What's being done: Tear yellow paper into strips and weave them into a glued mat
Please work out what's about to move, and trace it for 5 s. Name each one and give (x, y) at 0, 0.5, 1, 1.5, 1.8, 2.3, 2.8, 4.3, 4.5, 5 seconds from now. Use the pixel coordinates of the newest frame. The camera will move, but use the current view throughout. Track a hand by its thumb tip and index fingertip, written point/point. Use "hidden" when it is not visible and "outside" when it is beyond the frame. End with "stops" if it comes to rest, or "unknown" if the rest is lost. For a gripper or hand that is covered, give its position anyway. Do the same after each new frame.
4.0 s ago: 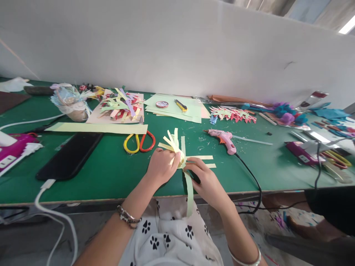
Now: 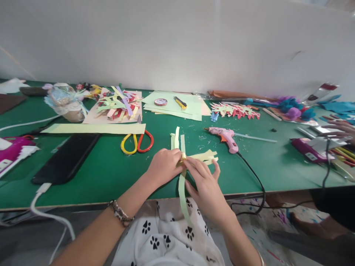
left hand: (185, 163)/(180, 162) (187, 159)/(180, 164) (182, 158)/(178, 165) (184, 160)/(180, 162) (185, 160)/(180, 163) (189, 162)/(182, 161) (179, 156)/(177, 162) (176, 156)/(178, 160) (176, 157)/(178, 161) (178, 159)/(183, 162)
right hand: (192, 177)/(182, 162) (194, 173)/(189, 162) (197, 155)/(195, 149) (194, 147)/(193, 150) (192, 145)/(189, 154) (190, 155)/(191, 161) (196, 176)/(184, 163) (185, 172)/(182, 162) (185, 172)/(185, 169) (185, 173)/(187, 166)

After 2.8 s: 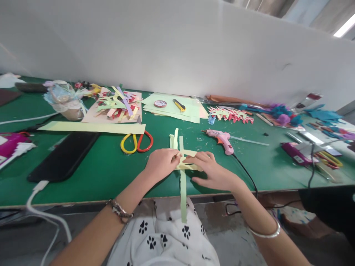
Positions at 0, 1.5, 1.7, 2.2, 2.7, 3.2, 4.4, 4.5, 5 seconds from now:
right hand: (194, 175)/(183, 162) (183, 172)/(181, 162) (184, 171)/(183, 169) (183, 173)/(185, 166) (182, 171)/(186, 166) stops

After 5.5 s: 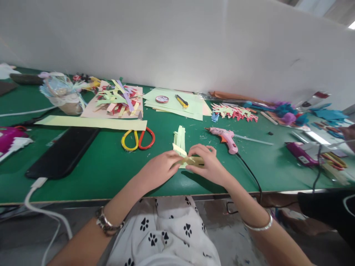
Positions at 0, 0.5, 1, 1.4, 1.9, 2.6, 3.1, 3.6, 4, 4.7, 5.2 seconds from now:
woven yellow and green paper strips: (183, 157) (182, 157) (182, 156) (182, 157) (181, 155) (188, 153) stops
pink hot glue gun: (225, 136) (225, 136) (225, 136) (225, 136) (225, 136) (225, 135) (226, 136) (250, 132) (253, 132) (252, 132) (254, 139)
left hand: (180, 163)/(185, 162) (178, 166)/(183, 165) (172, 164)/(175, 167) (171, 167)/(174, 167) (175, 167)/(176, 167) (191, 170)/(189, 163) (196, 164)/(192, 163) (189, 160)/(190, 164) (188, 160)/(192, 163) (186, 158)/(185, 161) (185, 156)/(183, 166)
right hand: (189, 165)/(191, 159) (195, 166)/(190, 166) (195, 168)/(190, 168) (189, 166)/(188, 164) (189, 165)/(187, 161) (229, 147)/(232, 144) (233, 146)/(231, 144) (253, 140)/(250, 139) (255, 140)/(254, 138) (253, 140)/(253, 138) (247, 152)/(257, 146)

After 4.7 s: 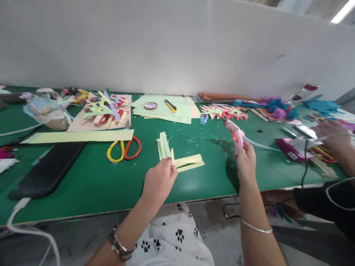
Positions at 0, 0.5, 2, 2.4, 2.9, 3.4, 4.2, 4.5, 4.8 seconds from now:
pink hot glue gun: (236, 134) (236, 142) (204, 159) (204, 159) (203, 160) (206, 161) (207, 160) (218, 159) (233, 157)
left hand: (170, 166)/(170, 170) (168, 165)/(167, 176) (166, 165)/(162, 178) (164, 165)/(159, 177) (167, 166)/(166, 172) (167, 164)/(160, 178) (169, 164)/(170, 175) (170, 166)/(172, 173) (171, 169)/(174, 175)
right hand: (237, 143)/(238, 140) (230, 156)/(240, 149) (208, 174)/(212, 162) (207, 174)/(212, 163) (207, 173)/(212, 163) (209, 174)/(215, 163) (210, 174)/(216, 163) (219, 172)/(226, 162) (235, 171)/(242, 162)

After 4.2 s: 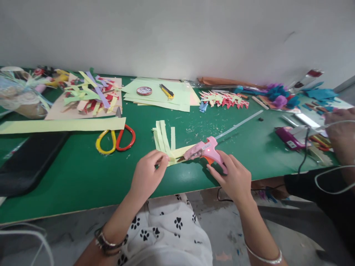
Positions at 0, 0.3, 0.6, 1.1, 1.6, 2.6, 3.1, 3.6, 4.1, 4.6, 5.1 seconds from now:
woven yellow and green paper strips: (171, 154) (172, 154) (172, 154) (172, 154) (171, 155) (164, 154) stops
pink hot glue gun: (207, 151) (218, 149) (235, 147) (232, 144) (227, 138) stops
left hand: (166, 156)/(168, 167) (167, 157)/(169, 165) (168, 160)/(171, 167) (170, 169)/(173, 164) (164, 167)/(165, 159) (161, 167)/(163, 163) (161, 167)/(163, 164) (161, 166)/(163, 164) (161, 166)/(164, 166) (161, 166)/(163, 166) (158, 163)/(161, 167)
right hand: (209, 165)/(216, 153) (219, 163)/(226, 152) (235, 161)/(243, 152) (232, 158)/(240, 150) (223, 143)/(233, 136) (169, 165)/(162, 149) (170, 165)/(166, 154) (169, 165)/(166, 154) (168, 166)/(168, 161) (169, 165)/(168, 160) (173, 159)/(174, 166)

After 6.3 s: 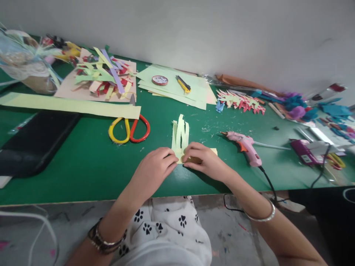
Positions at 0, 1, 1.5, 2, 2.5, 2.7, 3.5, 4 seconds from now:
woven yellow and green paper strips: (181, 151) (181, 151) (181, 152) (182, 151) (183, 150) (179, 154) (160, 148) (157, 149)
left hand: (176, 163)/(178, 165) (173, 159)/(179, 155) (175, 161)/(177, 161) (182, 188)/(179, 167) (180, 186)/(176, 164) (172, 176)/(168, 160) (148, 172)/(152, 153) (144, 173)/(150, 154)
right hand: (184, 164)/(184, 164) (185, 162)/(184, 161) (184, 161)/(183, 163) (195, 172)/(185, 164) (195, 163)/(189, 150) (186, 172)/(182, 156) (169, 151)/(161, 144) (167, 144)/(165, 147)

